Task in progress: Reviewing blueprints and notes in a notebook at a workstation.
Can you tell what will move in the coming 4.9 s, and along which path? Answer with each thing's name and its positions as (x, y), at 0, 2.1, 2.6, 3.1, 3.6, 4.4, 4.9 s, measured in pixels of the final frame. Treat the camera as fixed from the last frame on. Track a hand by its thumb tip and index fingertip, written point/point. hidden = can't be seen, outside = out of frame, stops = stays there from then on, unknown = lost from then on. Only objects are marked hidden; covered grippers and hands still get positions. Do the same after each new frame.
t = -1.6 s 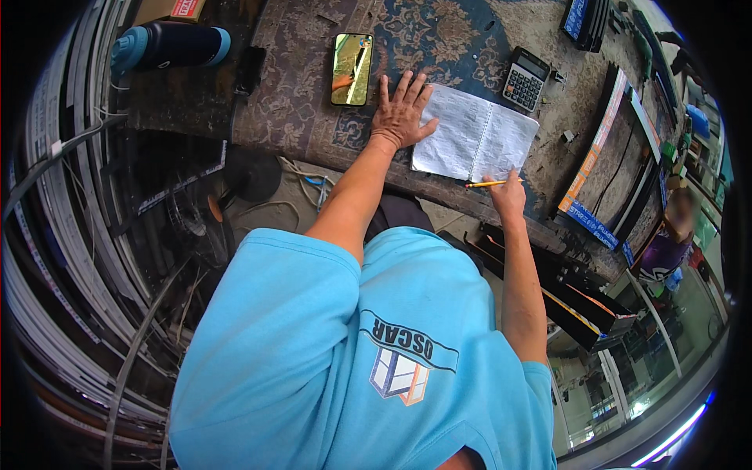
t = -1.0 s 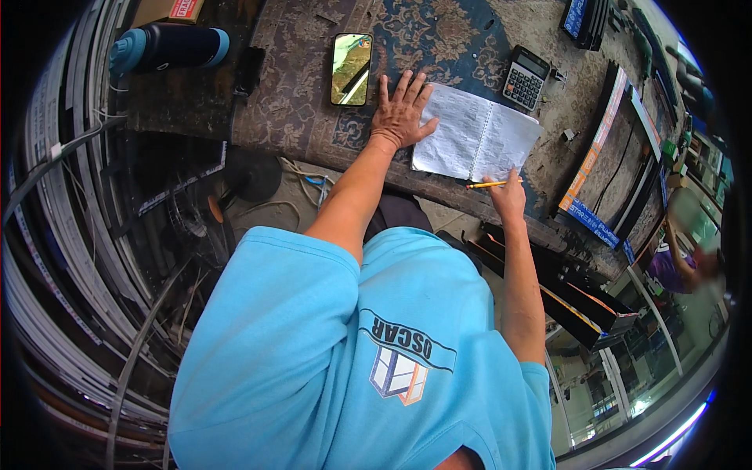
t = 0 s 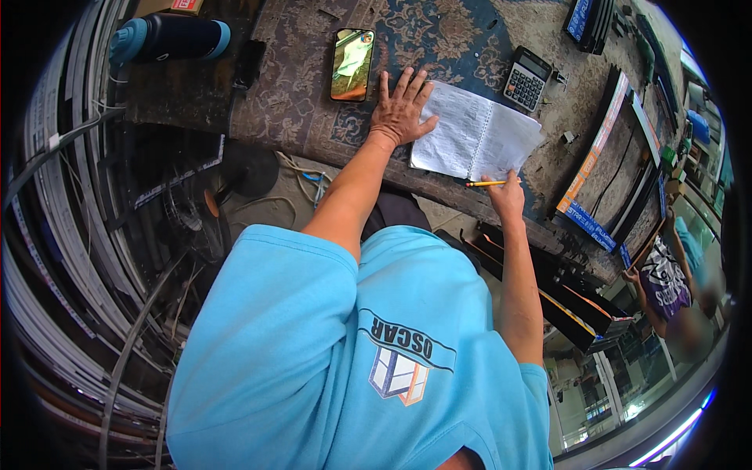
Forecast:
yellow pencil: (485, 183) (496, 184) (497, 174) (496, 181) (501, 184) (499, 185) (497, 179)
right hand: (481, 177)/(511, 172) (491, 176)/(515, 172) (502, 158)/(520, 155) stops

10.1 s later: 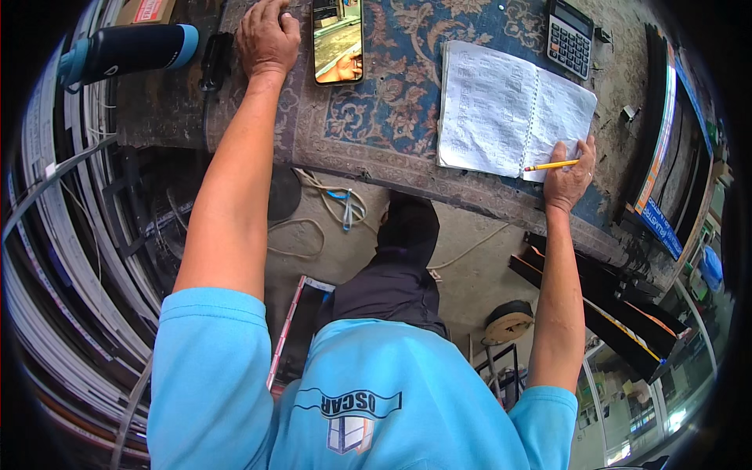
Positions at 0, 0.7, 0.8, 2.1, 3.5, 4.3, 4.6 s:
spiral notebook with blue cover: (517, 112) (517, 112) (517, 112) (517, 112) (517, 112) (552, 127) (546, 124)
yellow pencil: (552, 164) (547, 165) (548, 166) (547, 167) (451, 197) (576, 219) (563, 218)
right hand: (559, 143)/(579, 142) (557, 144)/(577, 142) (556, 144)/(577, 141) (555, 145)/(576, 142) (458, 170)/(473, 150) (574, 187)/(586, 177) (538, 182)/(544, 165)

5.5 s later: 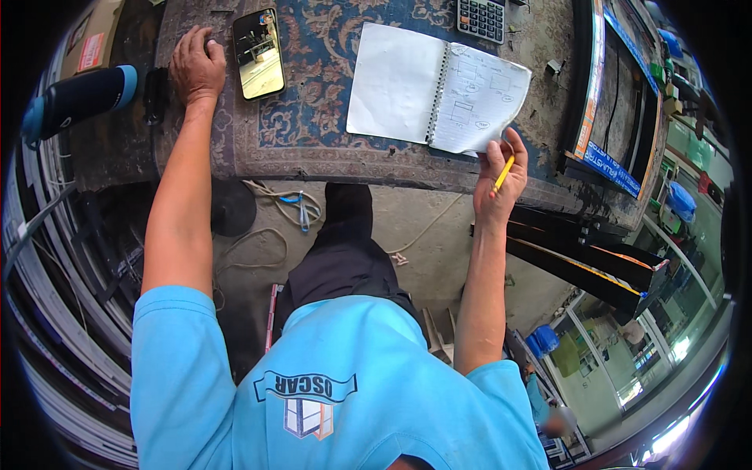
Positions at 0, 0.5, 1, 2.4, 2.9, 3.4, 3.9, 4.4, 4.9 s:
spiral notebook with blue cover: (438, 92) (433, 90) (427, 99) (422, 96) (414, 105) stops
yellow pencil: (503, 175) (431, 161) (491, 169) (501, 169) (492, 170) (499, 177) (500, 172) (514, 172) (493, 167)
left hand: (211, 40)/(208, 26) (213, 40)/(209, 27) (334, 111)/(336, 94) (495, 165)/(490, 138) (353, 160)/(353, 166) (479, 144)/(471, 134) (390, 115)/(398, 118) (435, 163)/(434, 152) (430, 129)/(443, 99)
right hand: (497, 145)/(506, 134) (407, 136)/(414, 125) (492, 150)/(500, 145) (494, 149)/(495, 137) (486, 155)/(489, 146) (490, 157)/(493, 148) (492, 157)/(493, 146) (502, 155)/(497, 147) (499, 149)/(497, 143)

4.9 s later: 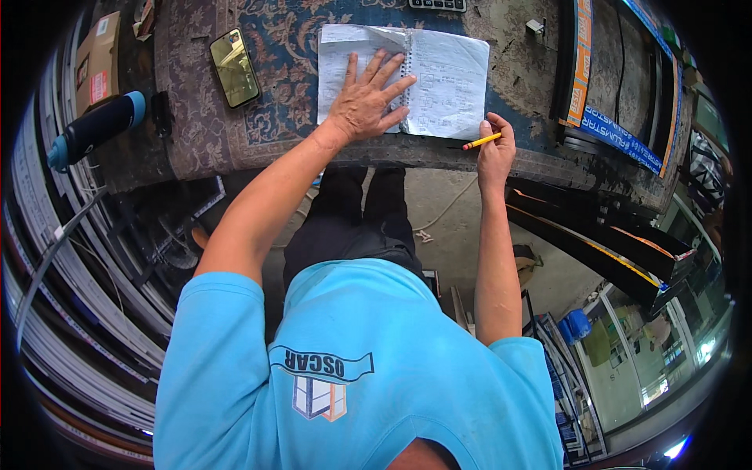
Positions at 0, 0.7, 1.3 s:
yellow pencil: (482, 141) (473, 127) (466, 136)
right hand: (485, 121)/(486, 115) (481, 107)/(491, 101) (478, 108)/(487, 98)

